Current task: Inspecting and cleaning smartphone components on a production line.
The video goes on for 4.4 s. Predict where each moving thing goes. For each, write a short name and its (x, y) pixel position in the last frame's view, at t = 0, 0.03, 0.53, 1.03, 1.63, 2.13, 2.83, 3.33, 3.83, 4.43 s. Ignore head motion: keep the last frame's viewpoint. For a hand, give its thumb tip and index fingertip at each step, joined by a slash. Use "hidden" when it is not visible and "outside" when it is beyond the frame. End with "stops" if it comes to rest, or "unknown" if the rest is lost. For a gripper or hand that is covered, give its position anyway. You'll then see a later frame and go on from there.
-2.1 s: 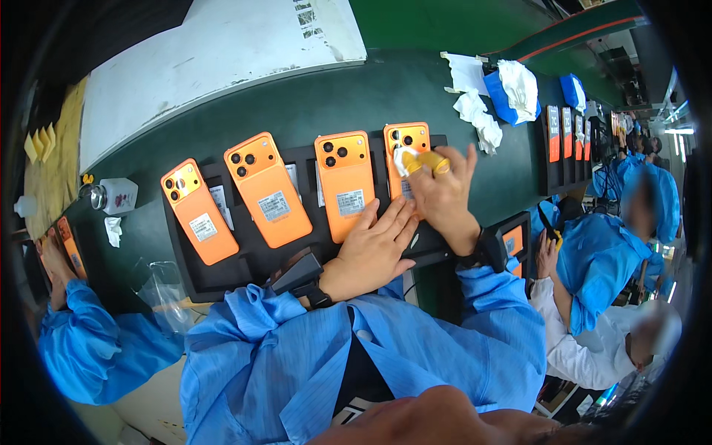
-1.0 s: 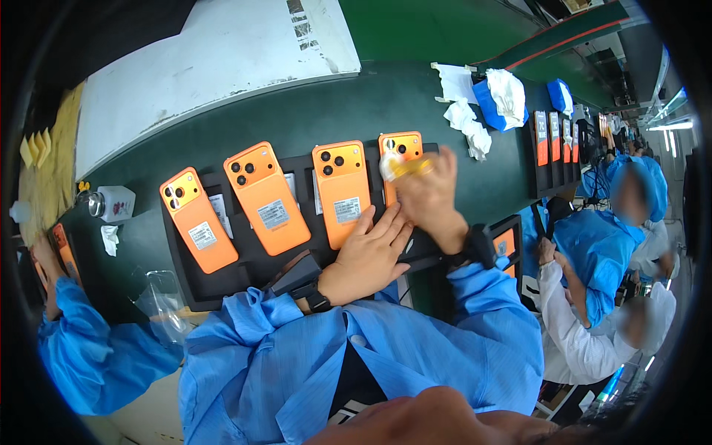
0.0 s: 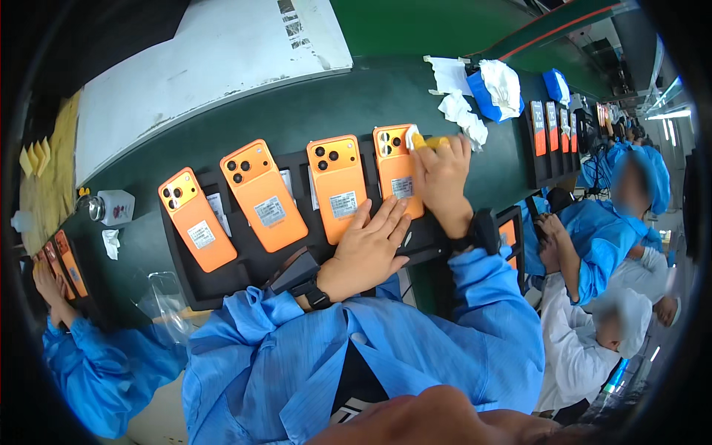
white cleaning wipe: (412, 137) (412, 141) (371, 158) (381, 165) (406, 126) (407, 131) (150, 177) (103, 195) (106, 201) (333, 136)
left hand: (404, 258)/(408, 215) (405, 258)/(409, 215) (406, 258)/(409, 215) (405, 261)/(407, 218) (404, 259)/(407, 217) (405, 255)/(410, 214) (343, 257)/(329, 224) (327, 267)/(318, 236) (328, 266)/(318, 232) (367, 274)/(365, 233)
right hand: (411, 149)/(414, 145) (411, 156)/(414, 154) (382, 167)/(384, 161) (391, 171)/(391, 167) (410, 147)/(413, 145) (419, 140)/(421, 140) (166, 178)/(163, 173) (109, 197)/(110, 192) (122, 197)/(118, 194) (348, 147)/(348, 142)

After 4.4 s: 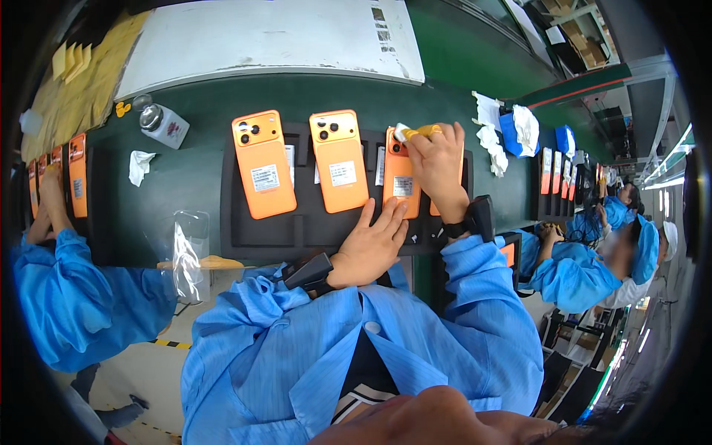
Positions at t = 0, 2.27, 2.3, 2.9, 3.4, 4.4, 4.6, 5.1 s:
white cleaning wipe: (400, 132) (385, 151) (386, 150) (406, 150) (409, 123) (391, 139) (380, 150) (384, 154)
left hand: (395, 260)/(403, 222) (380, 257)/(390, 220) (379, 257)/(390, 220) (381, 255)/(393, 219) (381, 255)/(393, 219) (391, 254)/(402, 216) stops
right hand: (411, 145)/(412, 140) (396, 154)/(396, 152) (394, 154)/(393, 152) (409, 154)/(407, 152) (410, 139)/(408, 139) (395, 144)/(398, 149) (385, 158)/(387, 155) (392, 161)/(394, 160)

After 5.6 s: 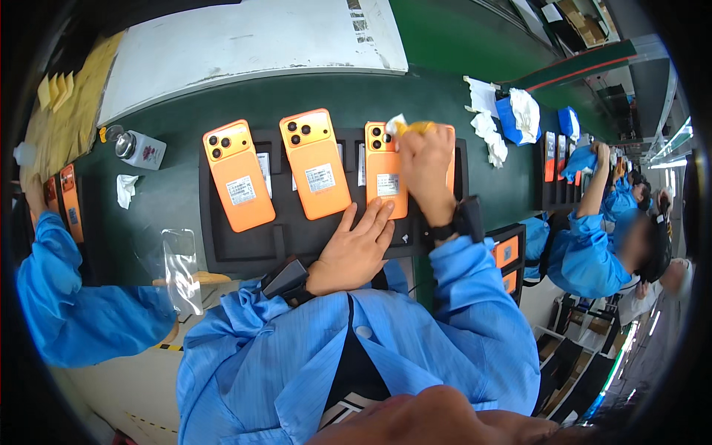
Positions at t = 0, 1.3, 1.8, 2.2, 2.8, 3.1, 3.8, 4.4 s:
white cleaning wipe: (396, 125) (298, 125) (319, 112) (306, 110) (292, 134) (303, 144) (328, 107) (327, 108)
left hand: (383, 260)/(390, 222) (367, 248)/(360, 208) (366, 250)/(361, 210) (369, 256)/(364, 214) (368, 261)/(365, 222) (367, 262)/(365, 222) (365, 255)/(362, 216) (359, 249)/(357, 209)
right hand: (401, 143)/(404, 146) (305, 133)/(309, 132) (329, 122)/(330, 121) (312, 131)/(315, 127) (310, 144)/(305, 137) (320, 151)/(315, 145) (337, 122)/(339, 125) (338, 123)/(336, 121)

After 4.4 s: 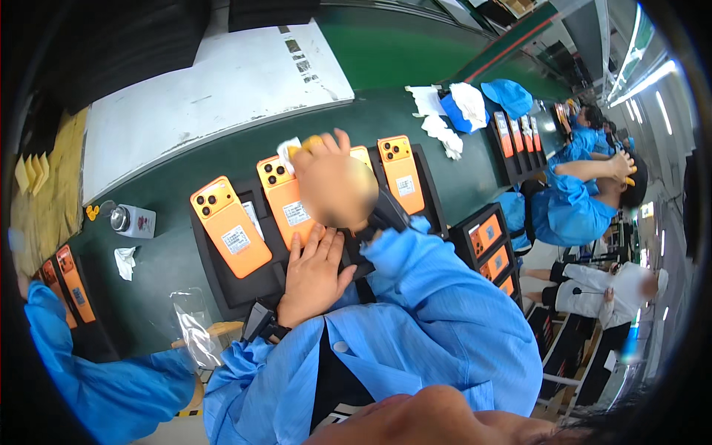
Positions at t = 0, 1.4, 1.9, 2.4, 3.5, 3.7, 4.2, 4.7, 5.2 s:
white cleaning wipe: (288, 151) (213, 206) (219, 180) (221, 179) (216, 171) (230, 199) (305, 226) (335, 226) (346, 243)
left hand: (352, 268)/(339, 233) (307, 265)/(289, 239) (307, 266)/(290, 242) (307, 267)/(290, 241) (290, 267)/(277, 242) (283, 264)/(273, 241) (282, 229)/(294, 216) (319, 225)/(320, 218) (339, 231)/(341, 222)
right hand: (301, 163)/(299, 161) (221, 200)/(222, 197) (231, 182)/(229, 180) (231, 190)/(233, 189) (224, 176)/(219, 170) (236, 193)/(236, 189) (320, 204)/(306, 197) (355, 213)/(342, 202) (366, 219)/(354, 206)

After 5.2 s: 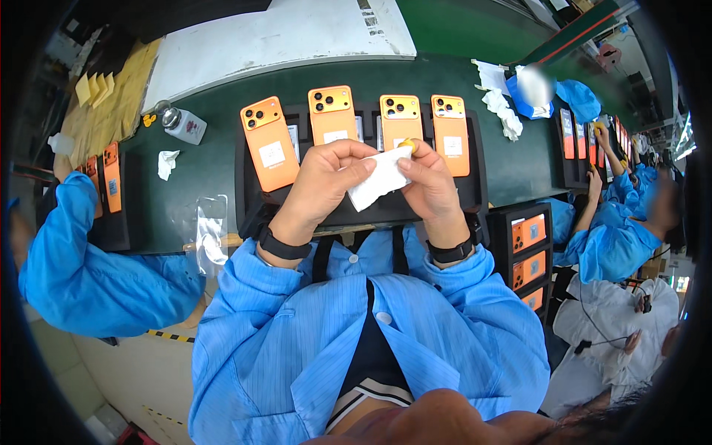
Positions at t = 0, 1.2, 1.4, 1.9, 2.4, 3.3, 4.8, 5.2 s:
white cleaning wipe: (378, 178) (385, 172) (382, 164) (406, 160) (390, 158) (439, 128) (436, 113) (463, 113)
left hand: (373, 162)/(378, 156) (362, 162)/(381, 163) (368, 173)/(370, 159) (374, 167)/(373, 155) (382, 159)/(385, 161) (451, 219)/(456, 185) (442, 210)/(447, 182) (450, 213)/(453, 184)
right hand: (404, 160)/(396, 146) (409, 148)/(400, 144) (402, 154)/(397, 147) (413, 155)/(403, 145) (398, 170)/(402, 161) (450, 131)/(450, 128) (440, 120)/(442, 118) (463, 118)/(464, 115)

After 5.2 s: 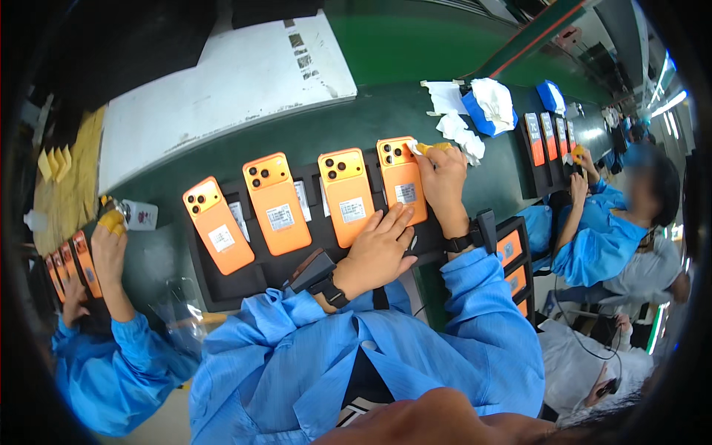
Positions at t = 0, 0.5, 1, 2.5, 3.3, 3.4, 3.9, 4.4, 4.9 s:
white cleaning wipe: (414, 147) (383, 152) (394, 151) (443, 178) (415, 81) (403, 63) (366, 99) (444, 145) (448, 153)
black tray of four orange phones: (317, 225) (317, 225) (317, 225) (317, 225) (278, 117) (280, 102) (273, 76) stops
black tray of four orange phones: hidden hidden hidden (548, 342) (548, 342) (548, 342) (548, 342) (548, 342) (524, 323)
left hand: (412, 259)/(412, 228) (412, 260)/(412, 228) (409, 263)/(409, 232) (197, 272)/(183, 264) (168, 167)/(157, 168) (170, 152)/(160, 153) (189, 133)/(171, 128) (363, 217)/(366, 196) (475, 275)/(460, 259)
right hand: (415, 153)/(416, 149) (394, 161)/(396, 160) (407, 154)/(406, 151) (441, 179)/(441, 173) (411, 77)/(411, 79) (400, 59)/(402, 61) (370, 92)/(372, 91) (437, 161)/(454, 150) (528, 301)/(537, 297)

